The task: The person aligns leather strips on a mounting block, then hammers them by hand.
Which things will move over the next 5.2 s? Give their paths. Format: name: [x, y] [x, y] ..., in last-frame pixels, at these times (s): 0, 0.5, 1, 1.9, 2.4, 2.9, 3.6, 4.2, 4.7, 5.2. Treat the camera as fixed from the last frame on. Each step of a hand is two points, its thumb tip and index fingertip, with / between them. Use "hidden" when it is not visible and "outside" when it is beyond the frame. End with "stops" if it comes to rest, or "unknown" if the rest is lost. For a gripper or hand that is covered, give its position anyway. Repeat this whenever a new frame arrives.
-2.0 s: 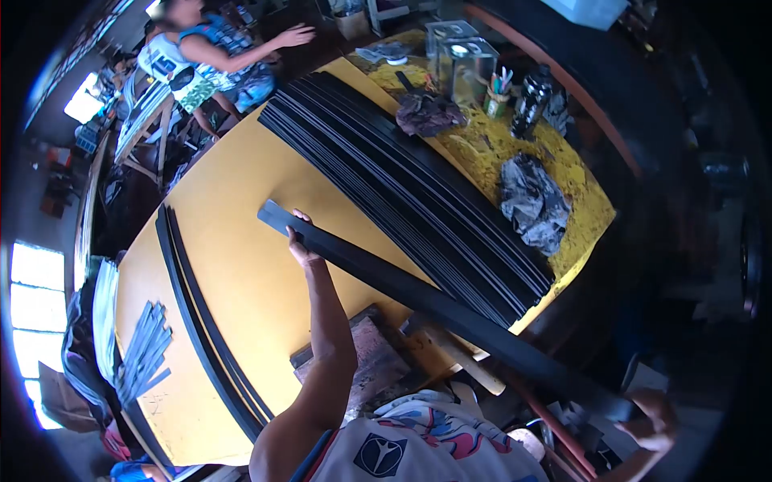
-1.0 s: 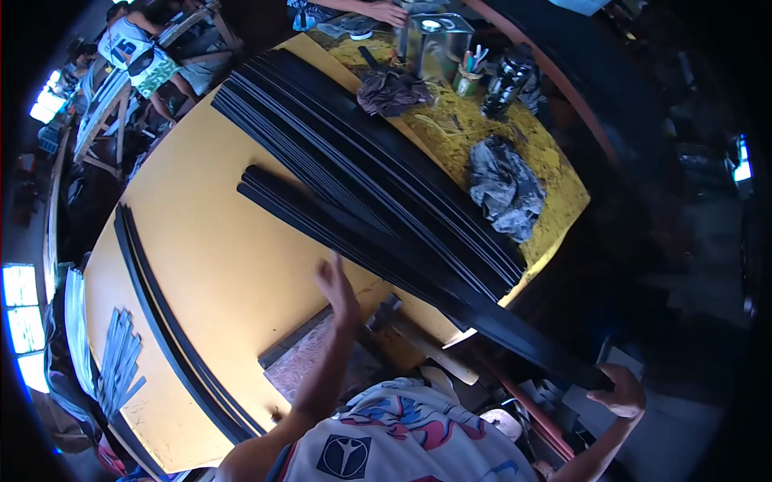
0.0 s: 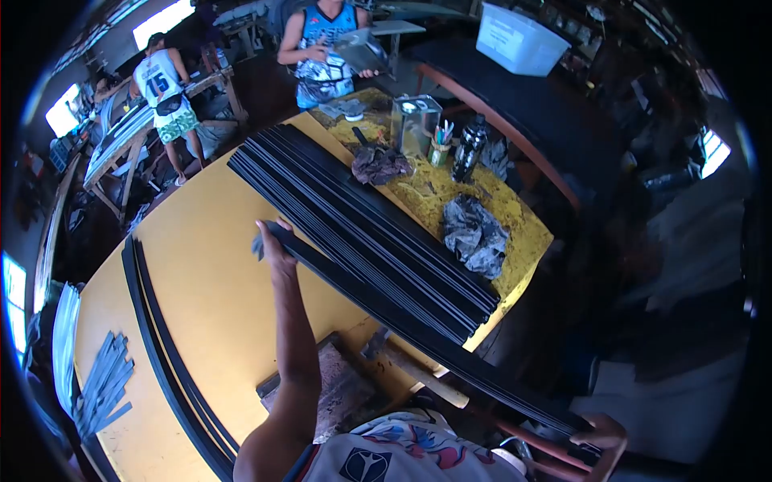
bundle of long black leather strips: [416, 334] [383, 248] [362, 254] [397, 249] hidden hidden hidden hidden hidden hidden
bundle of long black leather strips: [170, 352] [170, 352] [170, 352] [170, 352] [170, 352] [170, 352] [170, 352] [182, 386] [181, 387] [176, 406]
left hand: [258, 220]/[276, 217] [287, 159]/[296, 164] [301, 191]/[282, 195] unknown
right hand: [570, 439]/[570, 425] [524, 375]/[530, 359] [496, 351]/[493, 344] [485, 325]/[491, 320] [472, 312]/[476, 326] [473, 328]/[479, 319] [238, 461]/[226, 438] [220, 445]/[221, 430] [215, 441]/[218, 438] [213, 456]/[218, 457]

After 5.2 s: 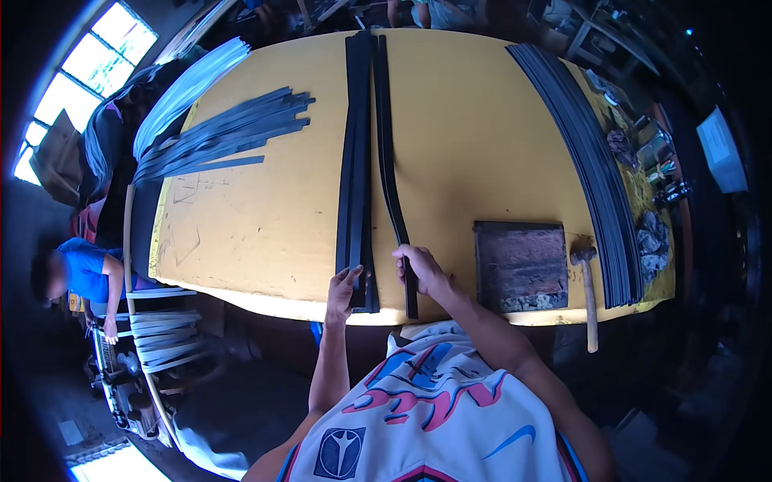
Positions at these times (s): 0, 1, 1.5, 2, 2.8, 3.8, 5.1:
bundle of long black leather strips: [388, 178] [414, 139] [518, 254] [537, 211] [527, 182] [519, 170] [520, 142]
left hand: [359, 267]/[363, 271] [422, 173]/[449, 175] [438, 130]/[467, 129] [491, 27]/[505, 44] [554, 340]/[561, 327] [534, 239]/[543, 246] [502, 201]/[496, 205]
right hand: [394, 254]/[400, 258] [463, 266]/[477, 240] [570, 438]/[586, 411] [556, 417]/[563, 403] [567, 283]/[566, 272] [550, 291]/[540, 285] [520, 191]/[521, 192]

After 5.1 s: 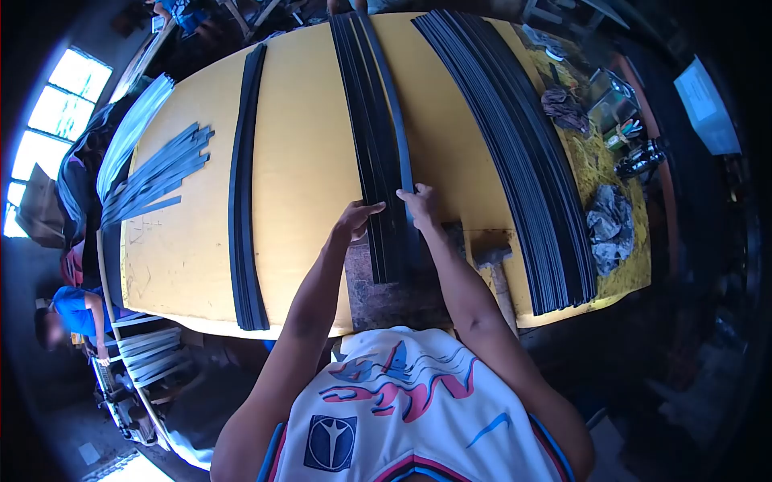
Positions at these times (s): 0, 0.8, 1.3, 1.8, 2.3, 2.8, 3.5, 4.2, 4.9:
bundle of long black leather strips: [376, 139] [383, 145] [383, 153] [383, 147] [378, 144] [377, 148] [379, 152] [377, 162] [377, 162]
wooden-handled hammer: [499, 284] [499, 284] [499, 284] [499, 284] [499, 284] [499, 284] [499, 284] [504, 282] [405, 329]
left hand: [380, 205]/[379, 209] [376, 215]/[365, 223] [429, 285]/[421, 250] [408, 290]/[392, 246] [388, 290]/[382, 256] [376, 292]/[369, 260] [373, 291]/[362, 258] [323, 303]/[310, 303] [325, 310]/[322, 296]
right hand: [398, 191]/[402, 191] [425, 211]/[427, 210] [429, 209]/[428, 206] [435, 205]/[443, 195] [393, 272]/[399, 251] [391, 262]/[400, 251] [412, 266]/[426, 257] [502, 298]/[508, 294] [395, 347]/[410, 357]

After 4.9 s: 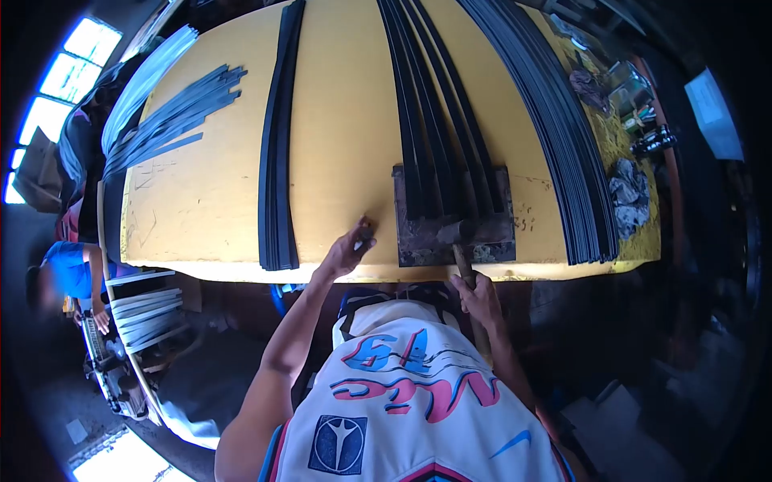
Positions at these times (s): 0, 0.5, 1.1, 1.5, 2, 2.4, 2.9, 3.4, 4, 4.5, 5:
wooden-handled hammer: [462, 259] [462, 267] [466, 263] [467, 262] [466, 262] [464, 264] [528, 291] [476, 269] [484, 276] stops
small metal punch: [363, 235] [377, 225] [413, 201] [412, 201] [414, 203] [414, 208] [415, 215] [427, 208] [444, 234] [432, 198] [432, 202]
left hand: [373, 241]/[367, 228] [387, 231]/[385, 227] [423, 209]/[418, 205] [421, 211]/[419, 207] [422, 214]/[421, 207] [421, 221]/[424, 210] [417, 229]/[418, 211] [436, 218]/[433, 212] [453, 246]/[453, 241] [440, 207]/[438, 201] [441, 213]/[439, 204]
right hand: [454, 277]/[465, 291] [452, 281]/[462, 295] [456, 281]/[456, 290] [457, 280]/[463, 293] [456, 281]/[463, 292] [456, 280]/[469, 287] [474, 270]/[461, 272] [467, 288]/[475, 302] [464, 299]/[484, 290] [472, 294]/[485, 301] [473, 293]/[484, 302]

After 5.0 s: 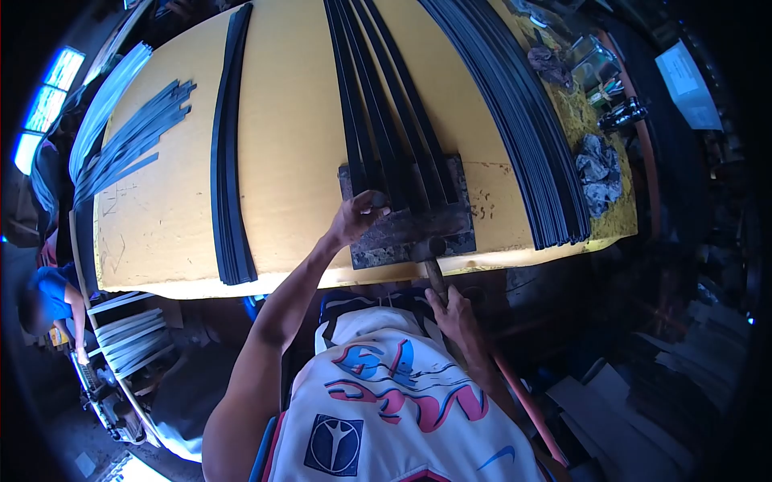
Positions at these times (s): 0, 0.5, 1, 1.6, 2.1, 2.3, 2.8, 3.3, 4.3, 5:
wooden-handled hammer: [435, 275] [484, 251] [450, 249] [465, 276] [463, 277] [462, 276] [446, 251] [587, 283] [480, 250] [474, 253]
small metal punch: [378, 201] [380, 211] [422, 271] [394, 190] [396, 191] [397, 192] [397, 194] [400, 205] [415, 195] [414, 197]
left hand: [387, 211]/[386, 202] [383, 221]/[382, 203] [420, 260]/[426, 259] [405, 198]/[402, 192] [406, 201]/[403, 193] [407, 202]/[404, 193] [406, 203]/[404, 194] [406, 216]/[404, 198] [424, 204]/[420, 195] [423, 205]/[419, 197]
right hand: [429, 292]/[443, 299] [416, 266]/[433, 257] [421, 286]/[451, 267] [443, 305]/[469, 297] [443, 305]/[471, 299] [442, 304]/[469, 299] [431, 275]/[455, 273] [467, 268]/[471, 243] [474, 271]/[483, 279] [470, 273]/[479, 282]

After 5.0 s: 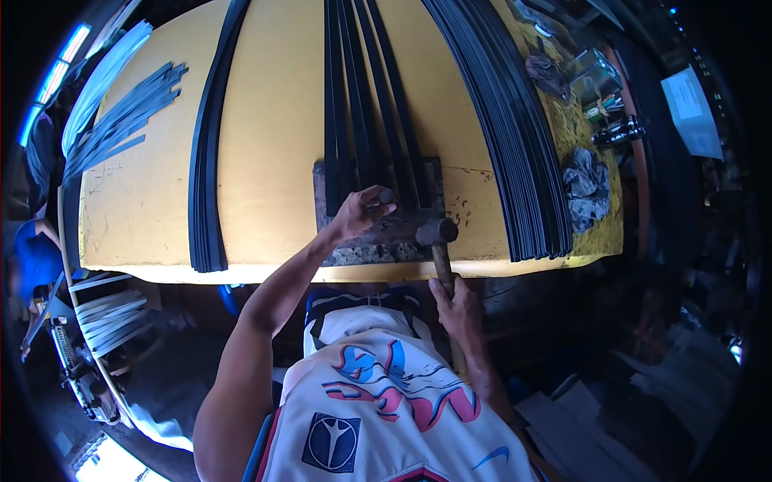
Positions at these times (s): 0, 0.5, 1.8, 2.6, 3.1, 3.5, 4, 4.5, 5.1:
wooden-handled hammer: [442, 261] [431, 249] [476, 260] [469, 259] [458, 253] [506, 199] [458, 269] [492, 229] [479, 258]
small metal punch: [385, 199] [388, 208] [408, 190] [408, 191] [409, 195] [408, 194] [408, 195] [412, 203] [418, 215]
left hand: [394, 208]/[390, 200] [392, 218]/[392, 203] [415, 198]/[412, 191] [416, 200]/[412, 192] [414, 205]/[412, 195] [411, 207]/[408, 196] [413, 205]/[412, 196] [415, 214]/[417, 196] [425, 223]/[422, 213]
right hand: [434, 282]/[444, 292] [421, 269]/[434, 275] [470, 276]/[473, 290] [463, 275]/[468, 288] [453, 270]/[460, 280] [486, 220]/[488, 220] [453, 283]/[460, 294] [477, 247]/[478, 245] [467, 271]/[469, 286]

